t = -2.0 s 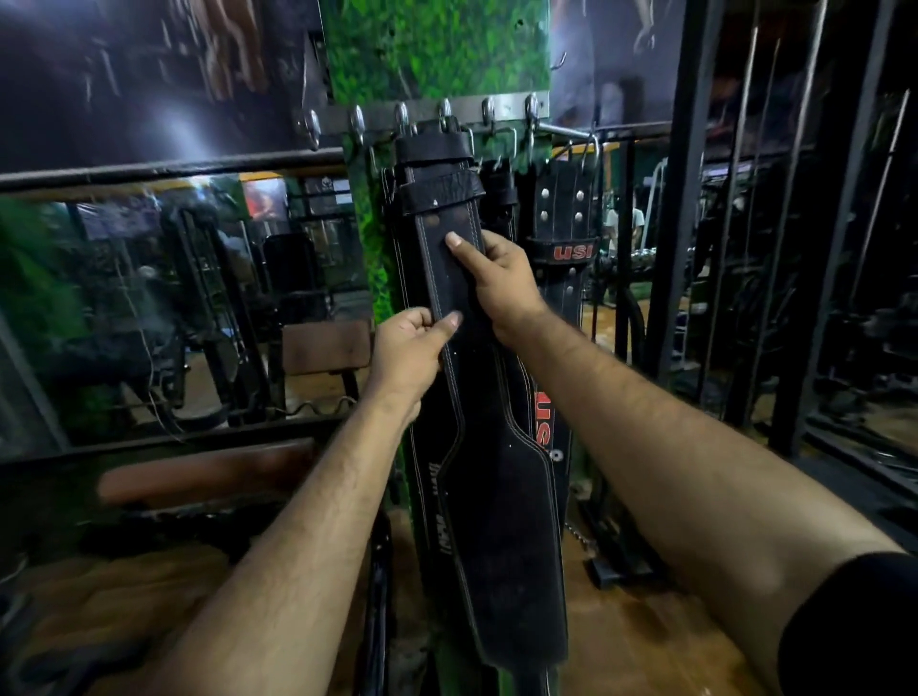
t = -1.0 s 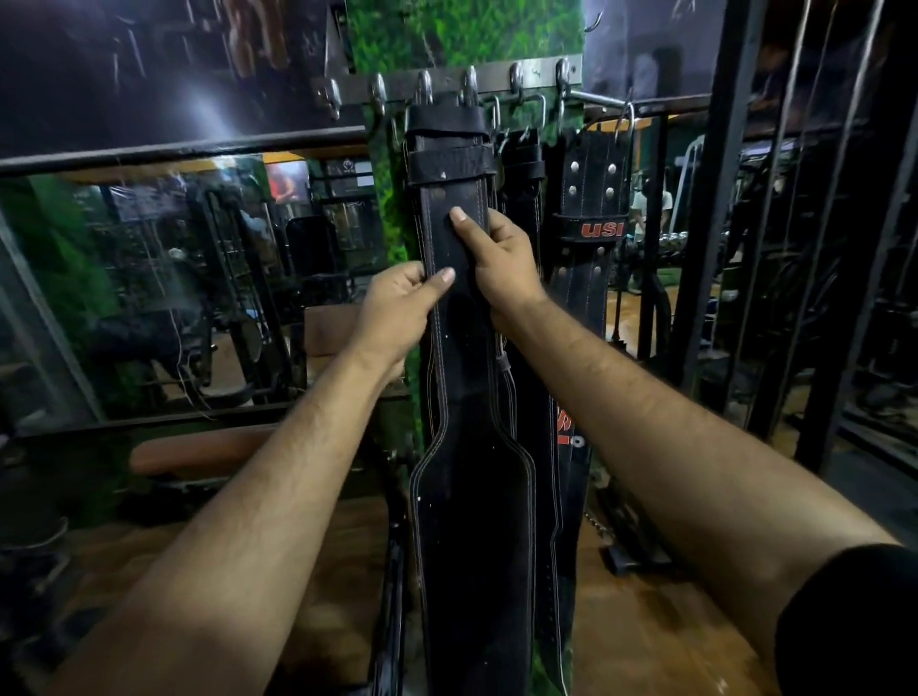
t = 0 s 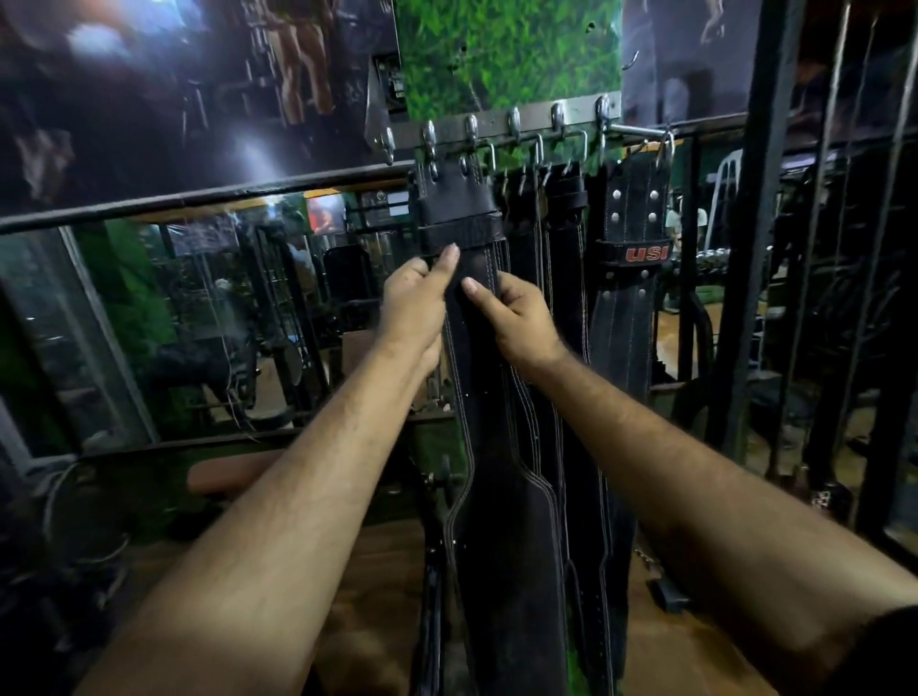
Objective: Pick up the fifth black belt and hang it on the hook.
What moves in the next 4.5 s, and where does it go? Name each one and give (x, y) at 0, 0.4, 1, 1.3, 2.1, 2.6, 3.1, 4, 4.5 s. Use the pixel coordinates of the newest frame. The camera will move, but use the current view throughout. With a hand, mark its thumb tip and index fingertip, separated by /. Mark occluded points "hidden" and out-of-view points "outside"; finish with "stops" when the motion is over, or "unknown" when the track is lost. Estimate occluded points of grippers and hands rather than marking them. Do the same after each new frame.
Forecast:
black leather weightlifting belt: (502, 517) (499, 528) (500, 529) (492, 528) (452, 534) (489, 476) (485, 429) (456, 463) (470, 476)
left hand: (459, 250)/(455, 262) (431, 270)/(429, 283) (434, 257)/(423, 278) (418, 278)/(413, 292) (415, 260)/(422, 262) (418, 182)/(426, 208) (406, 146)/(409, 161) (446, 267)/(437, 282) (459, 385)/(455, 393)
right hand: (467, 288)/(466, 305) (455, 448)/(460, 443) (454, 464)/(458, 455) (444, 469)/(449, 450) (444, 249)/(452, 249) (447, 203)/(454, 191) (440, 166)/(448, 159) (444, 294)/(472, 310) (457, 407)/(471, 420)

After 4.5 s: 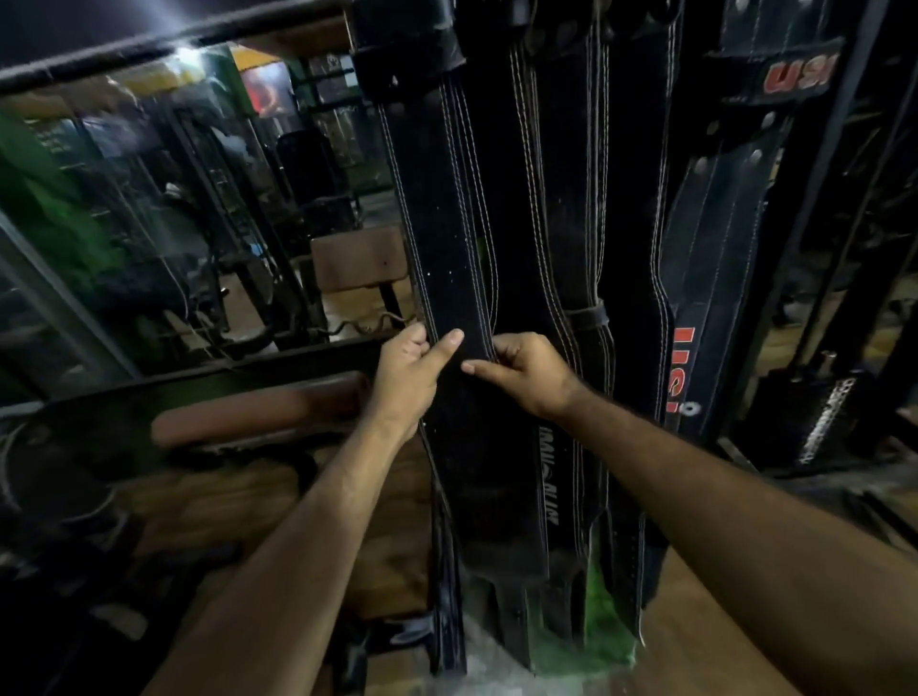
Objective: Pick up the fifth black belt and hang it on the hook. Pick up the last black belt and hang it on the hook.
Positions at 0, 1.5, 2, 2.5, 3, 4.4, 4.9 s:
black leather weightlifting belt: (480, 431) (508, 489) (374, 393) stops
left hand: (463, 333)/(456, 341) (518, 597)/(501, 573) outside unknown
right hand: (462, 363)/(483, 379) (524, 593)/(529, 573) outside outside outside (554, 611)/(601, 642) (546, 409)/(569, 447)

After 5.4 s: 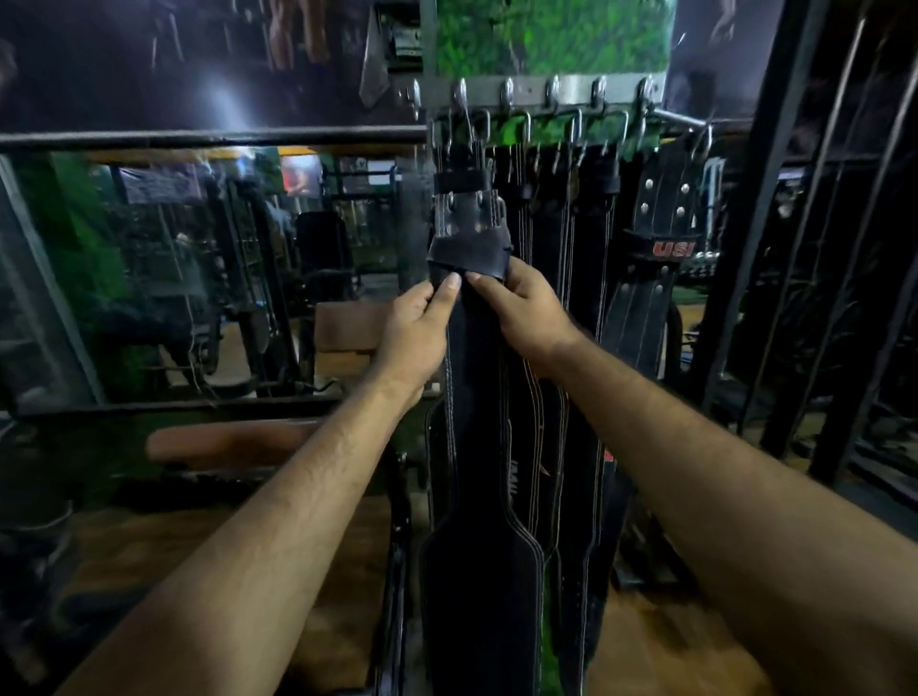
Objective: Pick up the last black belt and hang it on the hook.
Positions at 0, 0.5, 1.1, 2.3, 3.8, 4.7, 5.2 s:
black leather weightlifting belt with slanted loop: (480, 560) (520, 474) (546, 508) (519, 565) (525, 543) (489, 614) (464, 551)
left hand: (457, 275)/(468, 300) (513, 359)/(512, 357) (522, 429)/(519, 416) (487, 293)/(497, 304) (438, 303)/(448, 320) (415, 270)/(421, 276) (397, 223)/(419, 238)
right hand: (473, 279)/(463, 273) (533, 179)/(525, 172) (579, 183)/(571, 175) (501, 279)/(489, 273) (477, 473)/(483, 464) (463, 307)/(463, 308) (443, 273)/(468, 265)

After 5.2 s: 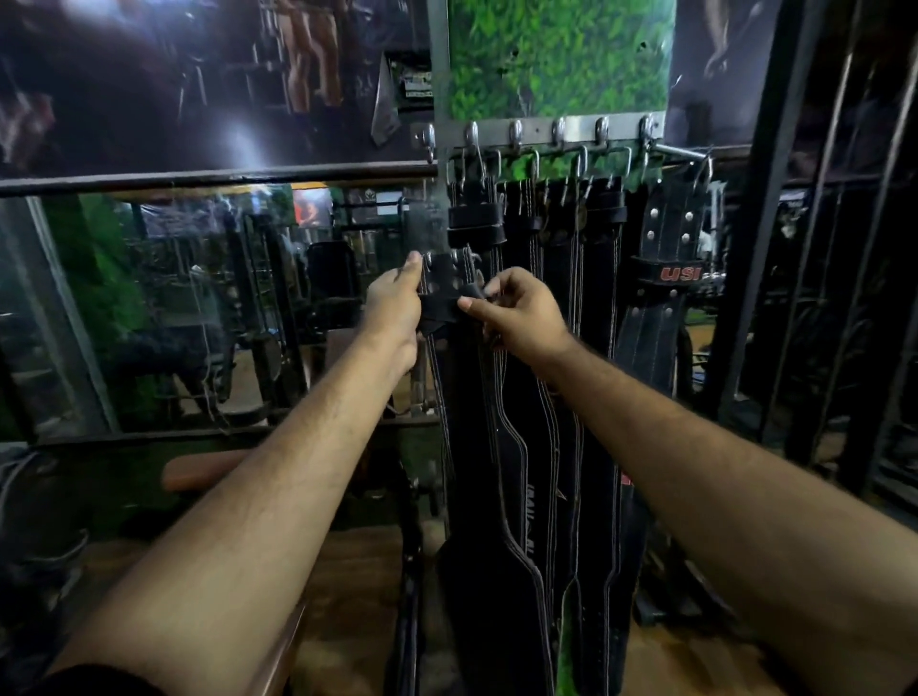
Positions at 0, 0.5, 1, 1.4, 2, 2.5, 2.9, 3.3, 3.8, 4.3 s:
black leather weightlifting belt with slanted loop: (491, 574) (471, 521) (433, 460) (440, 444) (452, 454) (445, 469) (448, 491) (456, 477) (462, 475) (468, 515)
left hand: (417, 257)/(437, 270) (425, 231)/(444, 239) (407, 161)/(417, 171) (411, 177)/(419, 181) (434, 241)/(432, 244) (446, 379)/(438, 391) (448, 425)/(433, 446) (445, 479)/(441, 464) (453, 603)/(446, 585) (463, 685)/(452, 664)
right hand: (461, 303)/(484, 295) (458, 250)/(474, 269) (440, 169)/(444, 197) (432, 173)/(440, 191) (439, 274)/(441, 284) (443, 393)/(469, 409) (447, 439)/(472, 452) (461, 504)/(469, 493) (460, 598)/(473, 584) outside/(480, 684)

